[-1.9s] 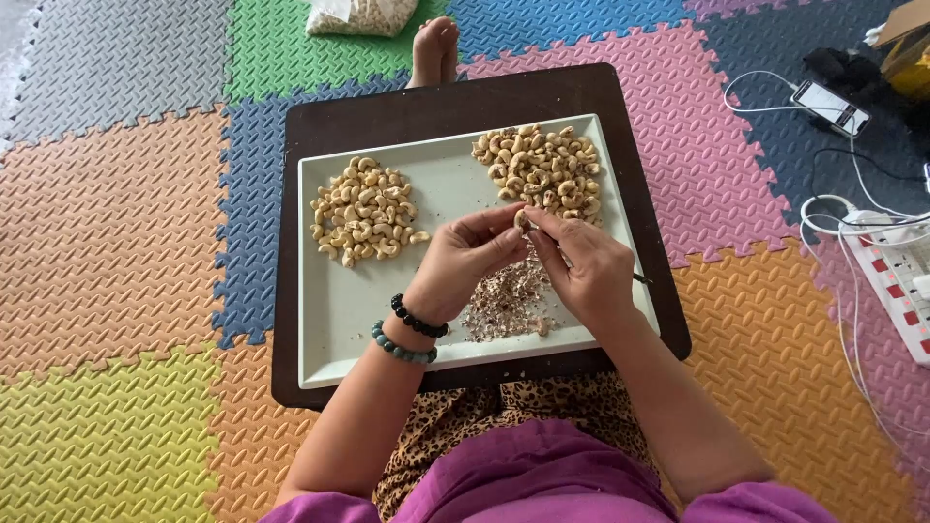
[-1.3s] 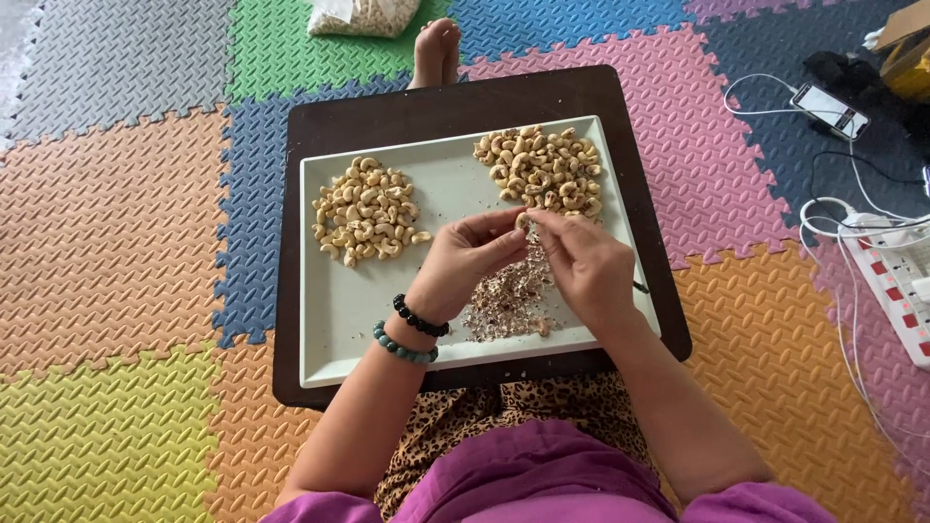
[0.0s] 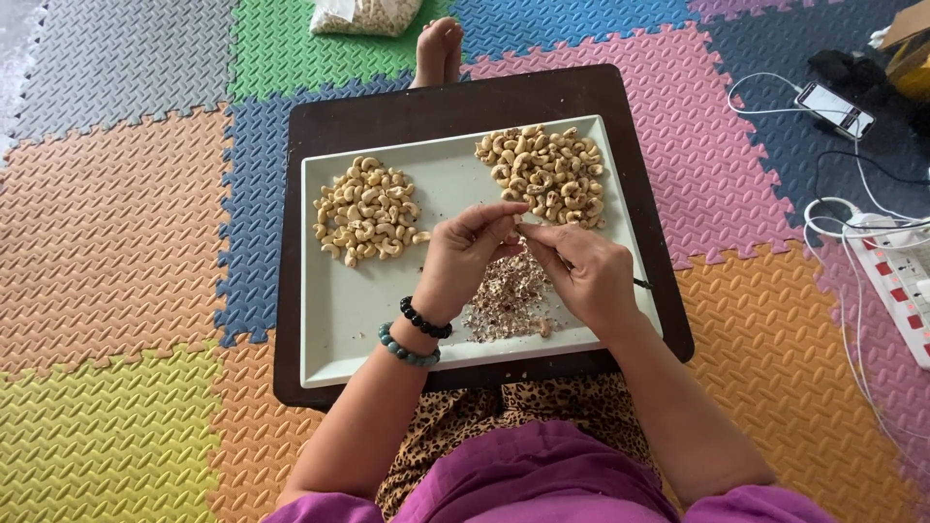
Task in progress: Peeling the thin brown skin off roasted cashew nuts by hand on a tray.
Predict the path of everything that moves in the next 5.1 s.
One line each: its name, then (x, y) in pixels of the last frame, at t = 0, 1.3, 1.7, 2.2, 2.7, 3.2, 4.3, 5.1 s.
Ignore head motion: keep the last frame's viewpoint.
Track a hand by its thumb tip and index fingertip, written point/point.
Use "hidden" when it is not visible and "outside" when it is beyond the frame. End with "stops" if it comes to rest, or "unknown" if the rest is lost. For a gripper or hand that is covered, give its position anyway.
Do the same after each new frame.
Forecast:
left hand: (506, 218)/(517, 205) (504, 214)/(515, 203) (505, 216)/(515, 206) (503, 214)/(514, 207) (511, 224)/(517, 202) (511, 229)/(515, 208) (526, 238)/(520, 216) (518, 226)/(515, 208)
right hand: (527, 238)/(521, 227) (526, 235)/(519, 223) (533, 236)/(526, 227) (530, 238)/(518, 224) (532, 236)/(531, 209) (538, 237)/(535, 213) (538, 233)/(532, 221) (546, 229)/(539, 206)

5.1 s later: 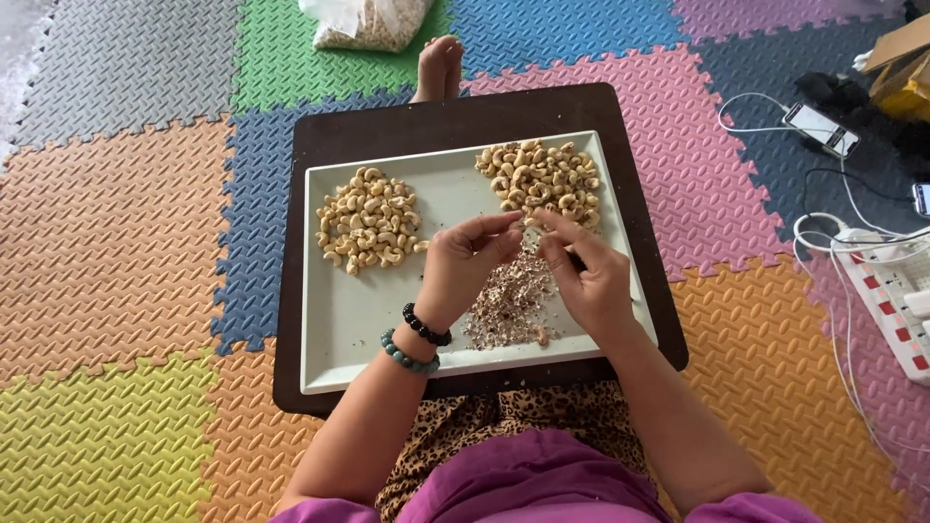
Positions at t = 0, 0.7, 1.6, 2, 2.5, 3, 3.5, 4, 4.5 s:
small black-handled knife: (574, 259) (565, 265) (571, 265) (566, 267) (568, 266) (571, 263) (568, 265) (602, 252) (594, 252)
cashew nut: (527, 222) (520, 234) (526, 238) (517, 240) (520, 240) (516, 234) (520, 228) (424, 220) hidden
left hand: (517, 235)/(514, 217) (510, 228)/(513, 219) (507, 242)/(513, 225) (508, 236)/(513, 222) (509, 237)/(515, 222) (507, 231)/(512, 215) (510, 235)/(514, 218) (444, 197)/(444, 180) (496, 210)/(512, 205)
right hand: (544, 238)/(538, 216) (526, 251)/(524, 237) (525, 253)/(529, 232) (530, 248)/(523, 233) (524, 248)/(520, 230) (535, 241)/(531, 226) (528, 249)/(528, 233) (576, 225)/(568, 215) (568, 226)/(562, 216)

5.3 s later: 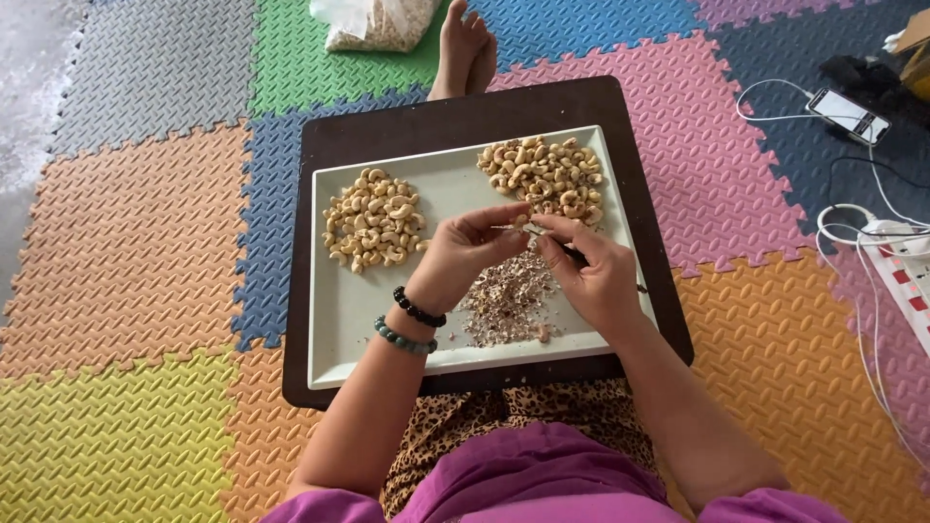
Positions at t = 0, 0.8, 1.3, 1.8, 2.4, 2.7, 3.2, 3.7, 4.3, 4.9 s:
left hand: (516, 239)/(518, 208) (523, 244)/(525, 224) (518, 241)/(522, 217) (519, 240)/(525, 221) (524, 242)/(524, 222) (519, 241)/(525, 221) (512, 228)/(517, 213) (521, 239)/(523, 212) (518, 242)/(524, 218) (518, 236)/(530, 225)

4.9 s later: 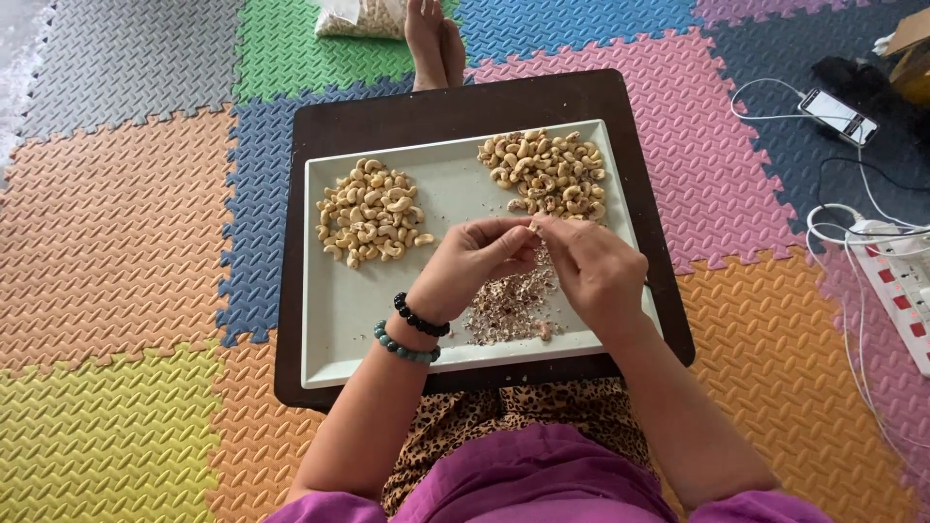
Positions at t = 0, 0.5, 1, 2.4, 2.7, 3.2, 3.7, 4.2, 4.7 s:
small black-handled knife: (578, 259) (581, 254) (577, 260) (580, 254) (573, 258) (574, 257) (578, 254) (584, 250) (598, 243)
cashew nut: (532, 228) (530, 219) (531, 226) (531, 221) (529, 221) (530, 222) (529, 218) (518, 211) hidden
left hand: (518, 233)/(530, 222) (515, 226)/(528, 208) (516, 227)/(531, 217) (521, 231)/(526, 208) (522, 229)/(525, 207) (525, 232)/(527, 209) (517, 226)/(528, 206) (505, 215)/(515, 196) (491, 197)/(500, 184)
right hand: (541, 234)/(538, 220) (547, 234)/(544, 215) (542, 229)/(538, 220) (544, 227)/(539, 215) (539, 233)/(534, 225) (540, 229)/(535, 222) (541, 227)/(535, 215) (553, 231)/(550, 214) (568, 217)/(565, 201)

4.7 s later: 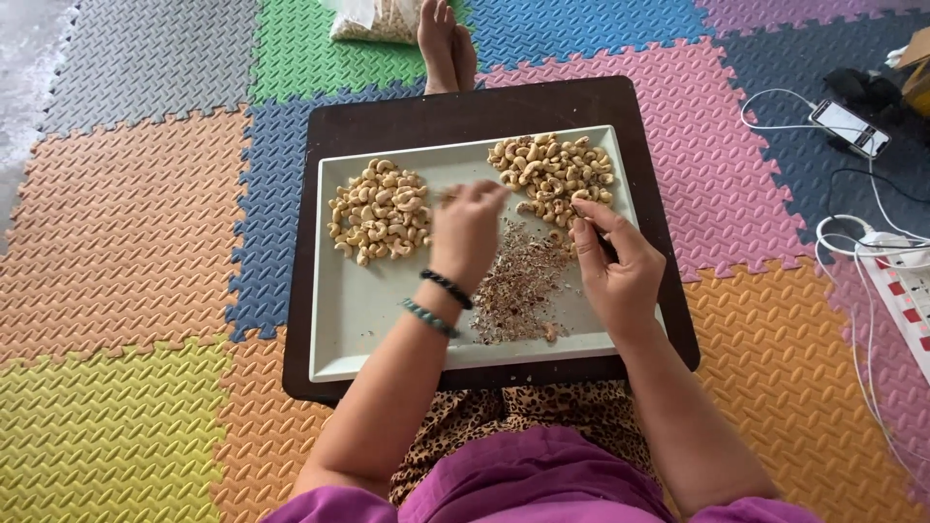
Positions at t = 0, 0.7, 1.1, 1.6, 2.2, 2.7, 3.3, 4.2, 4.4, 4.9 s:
small black-handled knife: (606, 245) (588, 257) (589, 258) stops
cashew nut: hidden (530, 211) (547, 223) (539, 219) (541, 219) (543, 223) (542, 222) (539, 231) stops
left hand: (499, 199)/(508, 186) (519, 213)/(523, 202) (535, 231)/(540, 210) (537, 235)/(536, 208) (537, 237)/(538, 208) (539, 240)/(539, 214) (534, 235)/(536, 215) (530, 234)/(536, 222) stops
right hand: (577, 219)/(574, 203) (558, 237)/(555, 215) (553, 236)/(554, 216) (549, 240)/(552, 224) (557, 236)/(556, 225) (554, 234)/(551, 225) stops

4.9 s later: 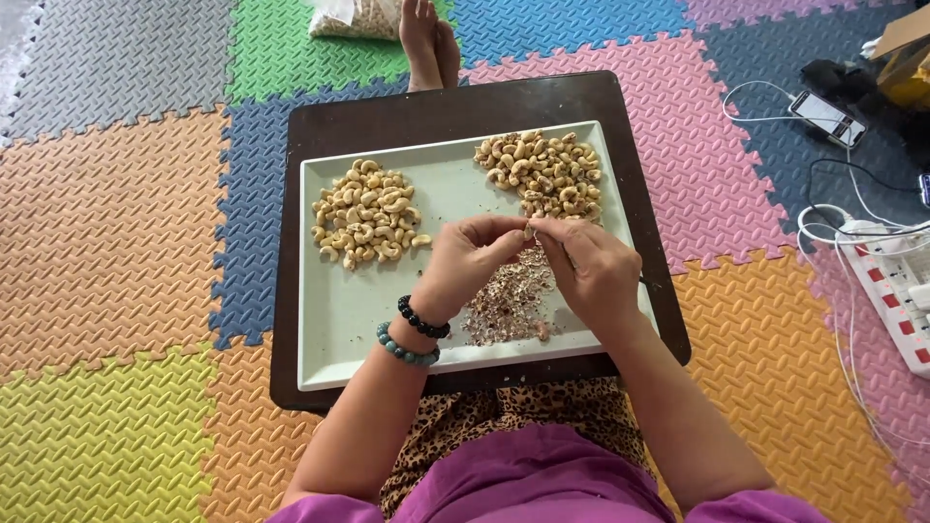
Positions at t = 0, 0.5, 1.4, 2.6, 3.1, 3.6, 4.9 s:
left hand: (522, 236)/(528, 222) (524, 237)/(527, 222) (525, 240)/(527, 222) (513, 224)/(528, 208) (511, 214)/(523, 207) (518, 223)/(524, 214) (525, 230)/(524, 216)

